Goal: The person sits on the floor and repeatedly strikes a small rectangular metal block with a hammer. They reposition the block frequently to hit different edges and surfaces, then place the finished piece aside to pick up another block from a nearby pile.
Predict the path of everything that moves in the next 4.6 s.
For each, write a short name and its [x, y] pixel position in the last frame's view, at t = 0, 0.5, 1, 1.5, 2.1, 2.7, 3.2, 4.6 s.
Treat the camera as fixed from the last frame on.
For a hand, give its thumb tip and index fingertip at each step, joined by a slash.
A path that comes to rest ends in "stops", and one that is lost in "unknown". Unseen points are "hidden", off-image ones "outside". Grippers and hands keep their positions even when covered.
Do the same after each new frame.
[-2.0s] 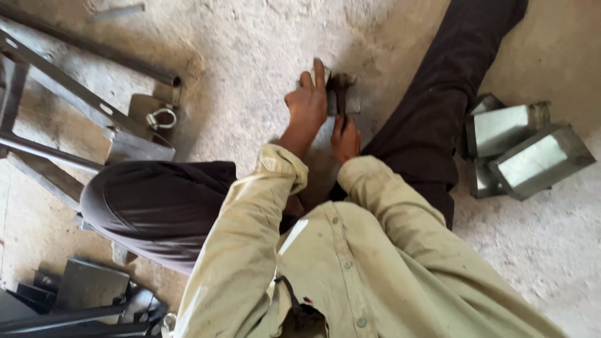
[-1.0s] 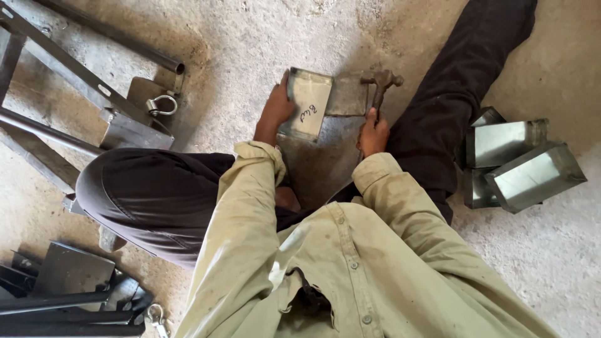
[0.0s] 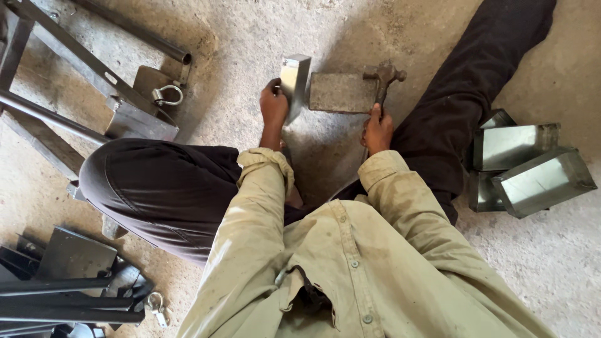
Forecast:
ball-peen hammer: [380, 96] [378, 95] [351, 102] [349, 110] [354, 109] [344, 125] [341, 122] [346, 126]
rectangular sheet-metal box with black writing: [294, 86] [283, 104] [295, 95] [319, 90] [319, 79] [321, 79] [336, 69] [338, 72]
left hand: [280, 88]/[279, 76] [299, 100]/[290, 102] [312, 80]/[306, 89] [320, 50]/[295, 30] [316, 57]/[309, 41] [320, 60]/[313, 46] [335, 62]/[332, 43] [339, 55]/[337, 39]
right hand: [377, 103]/[369, 112] [377, 104]/[367, 112] [348, 121]/[355, 118] [346, 124]/[352, 123] [353, 124]/[358, 127] [342, 142]/[348, 138] [341, 136]/[349, 141] [343, 144]/[351, 135]

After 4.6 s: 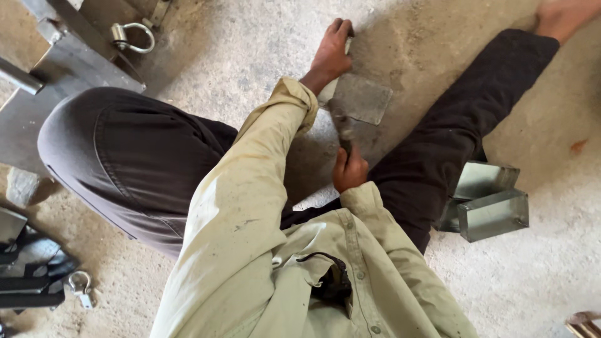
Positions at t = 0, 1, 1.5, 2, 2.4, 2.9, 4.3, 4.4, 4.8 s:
ball-peen hammer: [344, 133] [342, 135] [329, 134] [366, 118] [373, 120] [389, 121] [425, 162] stops
rectangular sheet-metal box with black writing: [337, 69] [334, 70] [329, 72] [309, 74] [276, 93] [279, 89] hidden hidden hidden
rectangular sheet-metal box: [493, 215] [493, 215] [493, 215] [493, 215] [493, 215] [493, 215] [493, 215] [499, 231] [536, 161]
left hand: [346, 53]/[350, 36] [343, 56]/[346, 37] [337, 54]/[342, 35] [316, 51]/[316, 34] [262, 76]/[246, 58] [229, 76]/[235, 83] [366, 38]/[363, 24] [365, 37]/[363, 25] [416, 100]/[412, 77]
right hand: [339, 151]/[346, 143] [338, 147]/[344, 141] [329, 143]/[334, 146] [364, 125]/[354, 145] [370, 122]/[355, 138] [366, 125]/[376, 119] [499, 188]/[498, 184] [503, 201]/[529, 219] [526, 169]/[533, 165]

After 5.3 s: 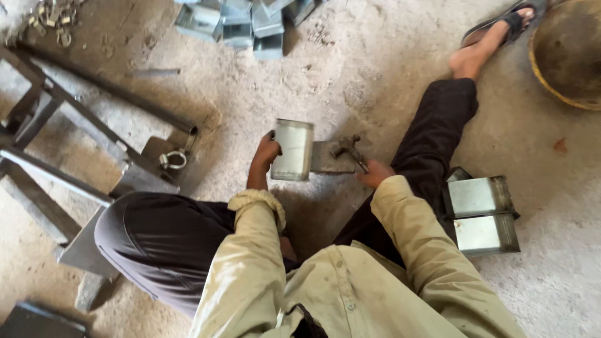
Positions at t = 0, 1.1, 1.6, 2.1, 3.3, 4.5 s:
ball-peen hammer: [359, 161] [351, 164] [374, 138] [356, 147] [319, 149] [350, 162]
rectangular sheet-metal box: [292, 150] [312, 163] [319, 148] [317, 144] [357, 134] [289, 154]
left hand: [279, 147]/[278, 131] [317, 145]/[326, 140] [331, 141]/[332, 135] [331, 138]/[332, 133] [338, 147]/[328, 127] [295, 152]/[276, 137]
right hand: [356, 174]/[363, 164] [355, 183]/[357, 164] [369, 164]/[381, 145] [358, 171]/[364, 152] [329, 172]/[329, 154] [353, 185]/[356, 169]

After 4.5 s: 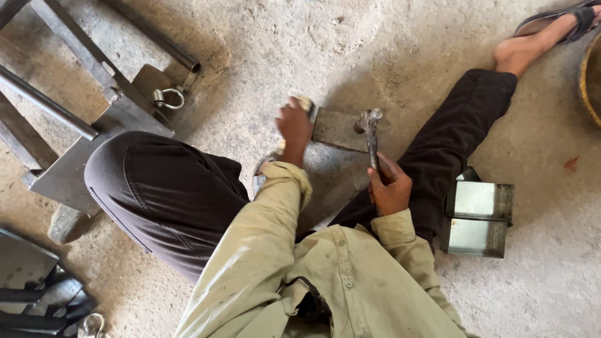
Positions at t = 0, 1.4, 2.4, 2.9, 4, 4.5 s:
ball-peen hammer: [372, 146] [342, 107] [351, 120] [342, 123] [378, 137] [382, 138]
rectangular sheet-metal box: [297, 117] [337, 126] [341, 128] [336, 133] [318, 115] [320, 105]
left hand: [304, 117]/[288, 96] [327, 146]/[311, 114] [325, 142]/[311, 112] [329, 147]/[311, 114] [303, 126]/[293, 108] [330, 129]/[339, 117]
right hand: [369, 171]/[375, 154] [346, 131]/[348, 112] [354, 140]/[356, 121] [348, 140]/[347, 120] [376, 153]/[378, 141] [373, 159]/[381, 140]

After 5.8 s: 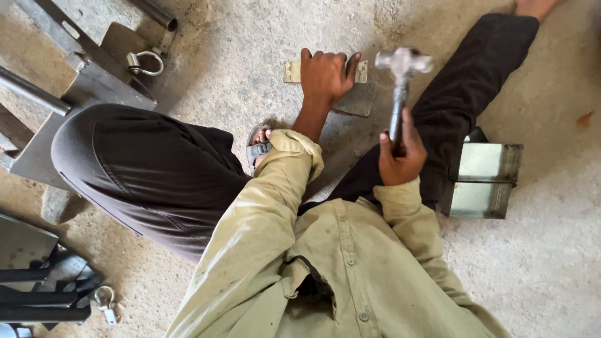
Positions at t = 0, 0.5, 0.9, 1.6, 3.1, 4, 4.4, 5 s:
ball-peen hammer: [398, 101] [382, 111] [381, 118] [383, 120] [339, 106] [336, 108] [336, 107] [341, 106]
rectangular sheet-metal box: [325, 72] [326, 76] [327, 80] [300, 61] [329, 58] [332, 61] stops
left hand: [356, 60]/[338, 76] [362, 59]/[340, 79] [361, 62]/[342, 79] [311, 91]/[308, 80] [343, 54]/[330, 23] [346, 50]/[330, 25] [347, 51]/[333, 30] [345, 50]/[332, 31]
right hand: [384, 131]/[406, 108] [378, 139]/[390, 113] [376, 148]/[390, 123] [376, 151]/[385, 126] [341, 119]/[344, 127] [336, 119]/[342, 125] [336, 122]/[339, 124] [341, 121]/[344, 126]

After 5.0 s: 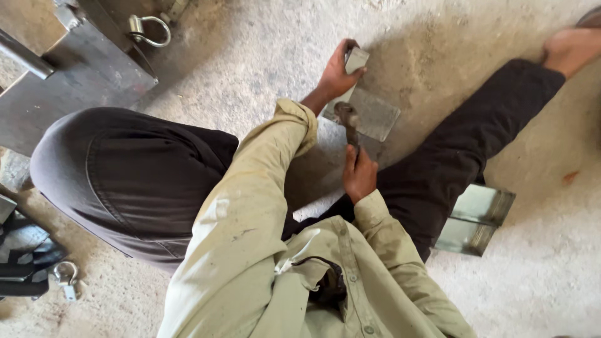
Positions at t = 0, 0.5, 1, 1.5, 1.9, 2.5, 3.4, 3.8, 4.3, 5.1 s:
ball-peen hammer: [351, 131] [346, 142] [360, 140] [385, 135] [389, 136] [417, 148] [422, 161] [397, 159] [459, 162] [414, 127]
rectangular sheet-metal box: [346, 81] [346, 82] [324, 97] [320, 106] [313, 124] [372, 99] [403, 95] [404, 94] [355, 111] [355, 105]
left hand: [363, 69]/[355, 45] [363, 72]/[355, 47] [336, 81]/[323, 52] [307, 101]/[327, 85] [304, 133]/[305, 121] [358, 115]/[351, 94] [386, 112]/[375, 88] [385, 112]/[376, 85] [372, 120]/[370, 107] [372, 116]/[369, 103]
right hand: [349, 148]/[349, 151] [346, 156]/[350, 163] [359, 153]/[356, 159] [383, 144]/[369, 160] [385, 142]/[375, 161] [412, 159]/[395, 169] [412, 189]/[424, 163] [394, 180]/[407, 162] [449, 181]/[458, 157] [411, 142]/[414, 128]

